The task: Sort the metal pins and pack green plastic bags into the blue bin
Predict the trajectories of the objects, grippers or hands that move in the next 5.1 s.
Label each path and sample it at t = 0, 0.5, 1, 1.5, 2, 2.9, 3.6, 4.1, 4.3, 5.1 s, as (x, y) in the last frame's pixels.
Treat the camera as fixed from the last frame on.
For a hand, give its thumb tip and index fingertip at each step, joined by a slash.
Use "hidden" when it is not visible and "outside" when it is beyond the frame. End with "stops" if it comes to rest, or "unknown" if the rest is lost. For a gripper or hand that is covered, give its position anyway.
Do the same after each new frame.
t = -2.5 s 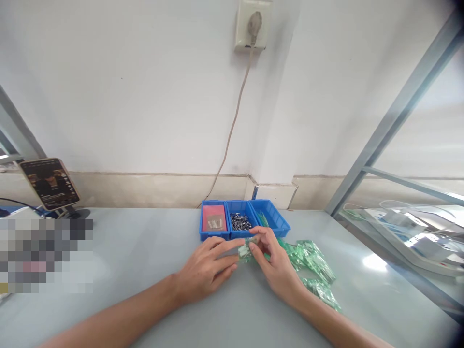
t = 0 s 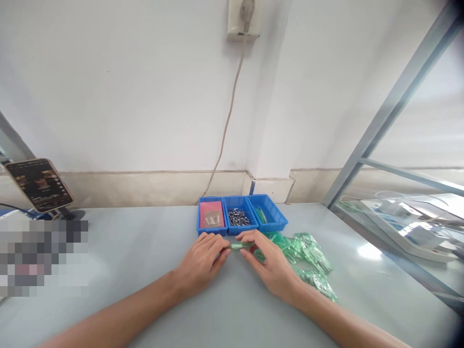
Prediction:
small green plastic bag: (238, 246) (237, 243) (239, 247) (268, 216) (283, 208) hidden hidden hidden hidden hidden
left hand: (228, 250)/(229, 253) (227, 252)/(232, 237) (228, 250)/(232, 249) (229, 253)/(232, 251) (228, 252)/(232, 251) (229, 254)/(233, 251) (229, 255)/(233, 253) stops
right hand: (244, 249)/(241, 245) (247, 245)/(242, 247) (248, 249)/(239, 245) (276, 219)/(277, 215) (279, 212)/(277, 208) (262, 221)/(262, 211) (261, 221)/(262, 215) (251, 236)/(254, 244) (247, 244)/(252, 250) (250, 245)/(249, 247)

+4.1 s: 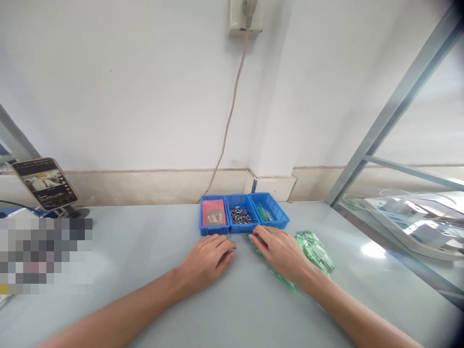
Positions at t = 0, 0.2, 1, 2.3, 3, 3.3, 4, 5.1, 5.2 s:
small green plastic bag: hidden (251, 241) (252, 242) (247, 244) (243, 246) (240, 251) (238, 252) (239, 256) (240, 256)
left hand: (232, 252)/(234, 252) (232, 253)/(234, 252) (232, 253)/(234, 254) (232, 253)/(234, 256) (232, 254)/(236, 253) (232, 256)/(236, 243) (234, 258)/(231, 257) (236, 262)/(232, 265) (235, 262)/(232, 263)
right hand: (252, 235)/(256, 242) (248, 242)/(254, 248) (252, 244)/(250, 245) (246, 265)/(252, 266) (250, 262)/(256, 263) (250, 259)/(246, 254) (244, 252)/(241, 252) (240, 263)/(241, 265) (240, 263)/(241, 265)

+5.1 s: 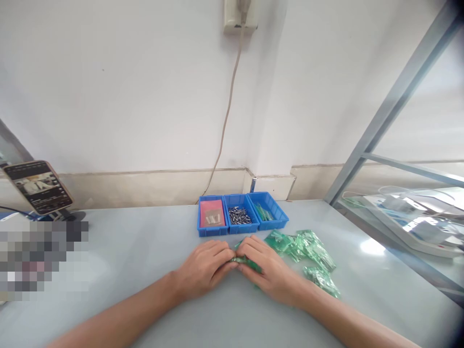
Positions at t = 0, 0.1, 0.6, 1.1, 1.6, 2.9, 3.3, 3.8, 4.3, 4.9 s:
left hand: (235, 263)/(231, 266) (234, 263)/(231, 264) (231, 260)/(231, 261) (230, 259)/(231, 258) (227, 259)/(233, 257) (228, 257)/(229, 259) (227, 256)/(226, 260) stops
right hand: (239, 264)/(240, 266) (240, 264)/(241, 266) (239, 261)/(240, 263) (241, 258)/(241, 258) (247, 259)/(245, 260) (245, 254)/(242, 255) (247, 251)/(242, 244) stops

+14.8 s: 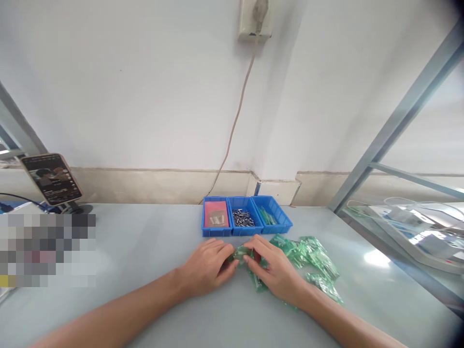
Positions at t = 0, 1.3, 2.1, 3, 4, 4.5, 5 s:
small green plastic bag: (241, 253) (241, 251) (246, 245) (239, 243) stops
left hand: (236, 260)/(229, 264) (234, 255)/(226, 263) (233, 258)/(242, 258) (238, 256)/(239, 237) (235, 253)/(239, 244) (235, 253)/(237, 251) (235, 255)/(237, 250)
right hand: (246, 255)/(244, 257) (250, 249)/(249, 246) (256, 243)/(252, 243) (252, 250)/(243, 244) (249, 250)/(244, 241) stops

